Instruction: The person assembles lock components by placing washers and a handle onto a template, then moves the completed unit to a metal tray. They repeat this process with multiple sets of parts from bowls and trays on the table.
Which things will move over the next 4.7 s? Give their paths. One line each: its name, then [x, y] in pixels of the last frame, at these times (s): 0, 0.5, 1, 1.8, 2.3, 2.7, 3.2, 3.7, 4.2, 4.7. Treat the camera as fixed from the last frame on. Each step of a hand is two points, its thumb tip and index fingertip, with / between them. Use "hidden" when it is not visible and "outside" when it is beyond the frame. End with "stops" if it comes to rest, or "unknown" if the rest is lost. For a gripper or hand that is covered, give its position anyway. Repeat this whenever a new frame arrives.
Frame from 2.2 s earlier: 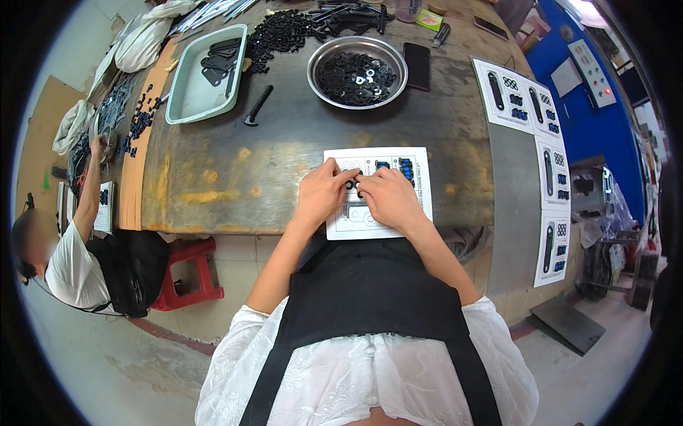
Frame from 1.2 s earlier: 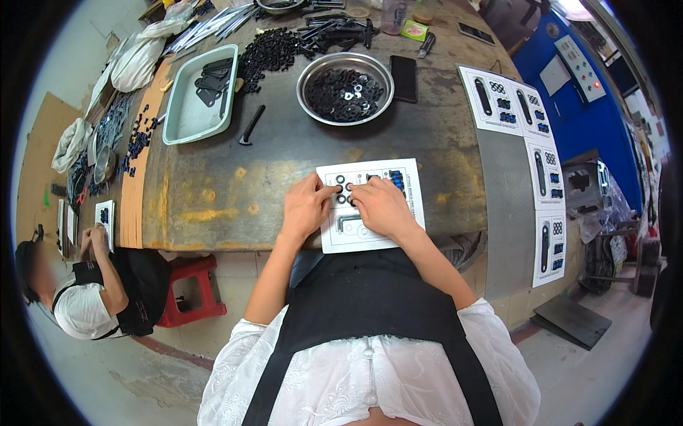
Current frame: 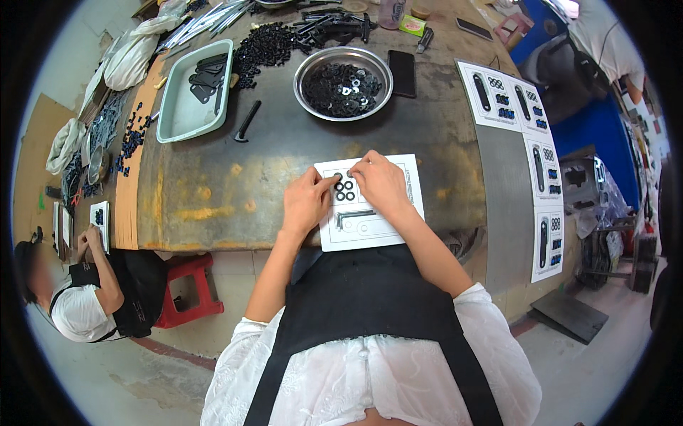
flat black metal handle: hidden hidden hidden hidden hidden [245, 83] [394, 221] [398, 225] [393, 224] [372, 223]
left hand: [326, 190]/[337, 179] [326, 195]/[337, 183] [318, 198]/[332, 188] [211, 82]/[209, 87] [207, 87]/[198, 92] [252, 98]/[248, 104] [368, 225]/[388, 211] [356, 242]/[372, 233] [352, 239]/[369, 229] [329, 237]/[348, 224]
right hand: [355, 175]/[354, 174] [354, 183]/[351, 182] [358, 198]/[354, 199] [380, 191]/[374, 186] [389, 184]/[382, 176] [379, 184]/[372, 173] [402, 222]/[395, 209] [408, 222]/[409, 218] [401, 233]/[401, 216] [383, 231]/[381, 215]

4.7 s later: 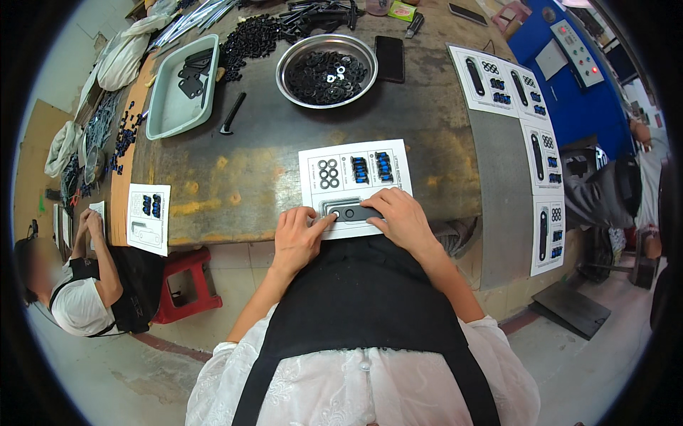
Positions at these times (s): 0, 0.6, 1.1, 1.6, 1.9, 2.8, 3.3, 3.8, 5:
white printed template card: [355, 190] [357, 190] [395, 179] [468, 183] [488, 175] [502, 162] [502, 158] stops
flat black metal handle: [360, 213] [363, 211] [396, 199] [462, 197] [478, 178] [491, 161] [491, 156] stops
set of black washers: [329, 174] [329, 174] [371, 157] [466, 154] [496, 149] [511, 140] [513, 137] stops
left hand: [316, 228]/[335, 215] [292, 213]/[293, 199] [324, 187]/[326, 175] [419, 144]/[421, 136] [457, 125]/[458, 119] [457, 127]/[455, 114] [451, 129]/[458, 117] [449, 132]/[463, 122] [454, 140]/[471, 130]
right hand: [371, 222]/[368, 205] [410, 201]/[413, 180] [450, 198]/[448, 183] [494, 231]/[494, 218] [492, 232]/[495, 218] [497, 226]/[510, 203] [498, 222]/[511, 200] stops

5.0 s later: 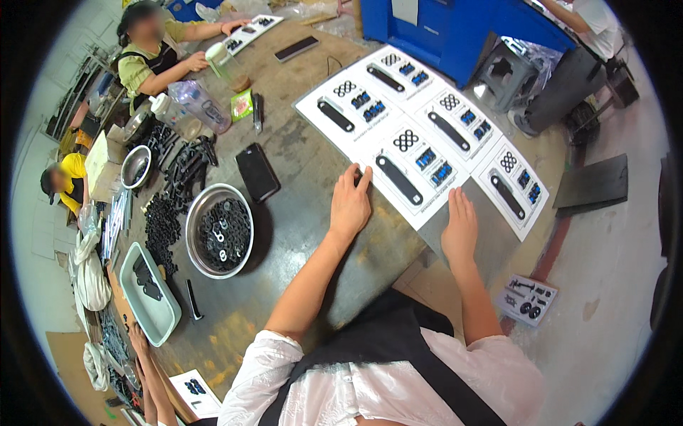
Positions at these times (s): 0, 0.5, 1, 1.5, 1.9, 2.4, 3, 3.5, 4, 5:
white printed template card: [196, 394] [196, 394] [202, 380] [207, 375] [238, 350] [289, 320] [299, 311] stops
set of black washers: hidden hidden hidden hidden hidden hidden [241, 222] [234, 227] [268, 309] [269, 308]
left hand: [361, 191]/[368, 170] [351, 227]/[349, 204] [188, 405]/[184, 401] [191, 388]/[189, 383] [216, 365]/[213, 360] [265, 345]/[259, 338] [262, 335]/[266, 332] [266, 337]/[269, 334] [266, 337]/[268, 334] [277, 333]/[274, 320]
right hand: [455, 217]/[454, 191] [455, 208]/[454, 184] [387, 219]/[367, 208] [330, 276]/[311, 278] [304, 314]/[287, 311] [337, 290]/[325, 278] [245, 229]/[240, 222] [241, 234]/[233, 225] [274, 310]/[261, 306] [239, 271]/[221, 269]

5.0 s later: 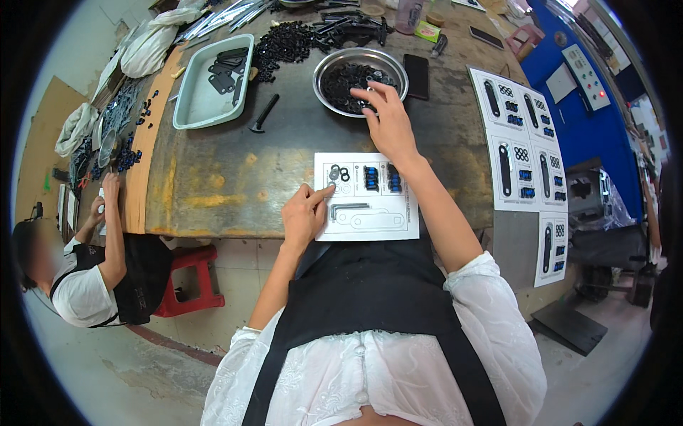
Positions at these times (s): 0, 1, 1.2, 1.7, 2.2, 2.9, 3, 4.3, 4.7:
left hand: [322, 201]/[332, 188] [323, 201]/[334, 189] [323, 193]/[335, 179] [324, 195]/[336, 182] [314, 187]/[327, 173] [321, 186]/[335, 172] [320, 188]/[335, 173] [224, 82]/[206, 91] [217, 90]/[211, 100]
right hand: [365, 120]/[354, 104] [365, 198]/[349, 183] [364, 185]/[347, 170] [365, 190]/[350, 178] [348, 173]/[337, 166] [366, 180]/[346, 168] [364, 181]/[347, 170] [457, 201]/[448, 193] [455, 204]/[447, 195]

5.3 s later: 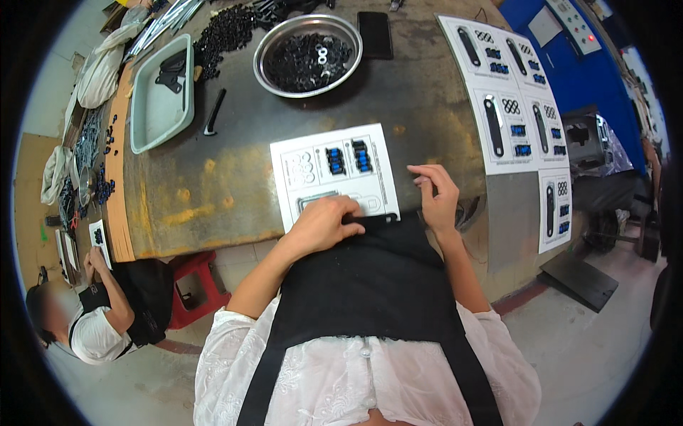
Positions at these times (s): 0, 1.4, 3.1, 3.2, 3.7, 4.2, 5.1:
white printed template card: [334, 181] [334, 181] [333, 182] [334, 182] [363, 181] [447, 222] [500, 232]
flat black metal handle: [368, 220] [357, 209] [338, 204] [339, 204] [357, 204] [434, 240] [485, 243]
set of black washers: [302, 169] [302, 169] [301, 168] [302, 168] [333, 159] [442, 192] [512, 208]
left hand: [357, 228]/[350, 217] [310, 190]/[333, 196] [271, 211]/[269, 204] [272, 211]/[270, 204] [290, 199]/[294, 193] [383, 202]/[388, 196] [476, 192]/[472, 189]
right hand: [420, 179]/[411, 170] [374, 203]/[370, 195] [392, 191]/[394, 169] [393, 192]/[394, 171] [415, 200]/[420, 174] [470, 264]/[486, 244] [495, 279]/[510, 269]

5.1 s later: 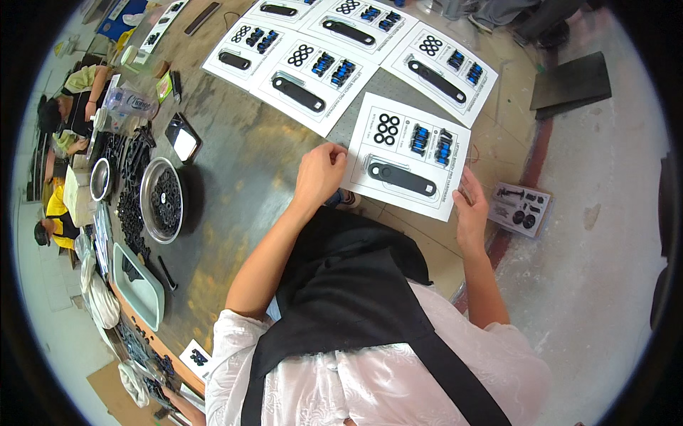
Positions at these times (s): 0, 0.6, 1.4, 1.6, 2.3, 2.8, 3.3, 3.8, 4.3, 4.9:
white printed template card: [407, 155] [401, 149] [402, 136] [402, 134] [400, 135] [400, 133] [398, 133] [399, 132] [404, 140] [404, 140]
white printed template card: [200, 361] [200, 361] [200, 361] [200, 361] [200, 361] [200, 361] [200, 361] [200, 361] [200, 361] [210, 349]
flat black metal handle: [402, 179] [390, 168] [389, 152] [390, 151] [388, 152] [388, 150] [388, 149] [389, 148] [391, 154] [391, 154]
set of black washers: [386, 129] [389, 116] [388, 101] [389, 102] [386, 102] [385, 102] [385, 101] [386, 101] [389, 106] [389, 106]
left hand: [341, 156]/[341, 153] [337, 176]/[332, 160] [337, 166]/[332, 144] [347, 170]/[341, 140] [343, 164]/[341, 137] [343, 152]/[340, 137] [344, 151]/[339, 134] [333, 143]/[339, 131] [255, 216]/[248, 201] [229, 365]/[226, 363]
right hand: [454, 193]/[463, 167] [440, 198]/[454, 177] [441, 196]/[452, 162] [443, 198]/[453, 161] [428, 195]/[455, 160] [411, 198]/[456, 161] [413, 196]/[456, 159] [413, 195]/[456, 157] [427, 174]/[460, 145] [248, 293]/[225, 286]

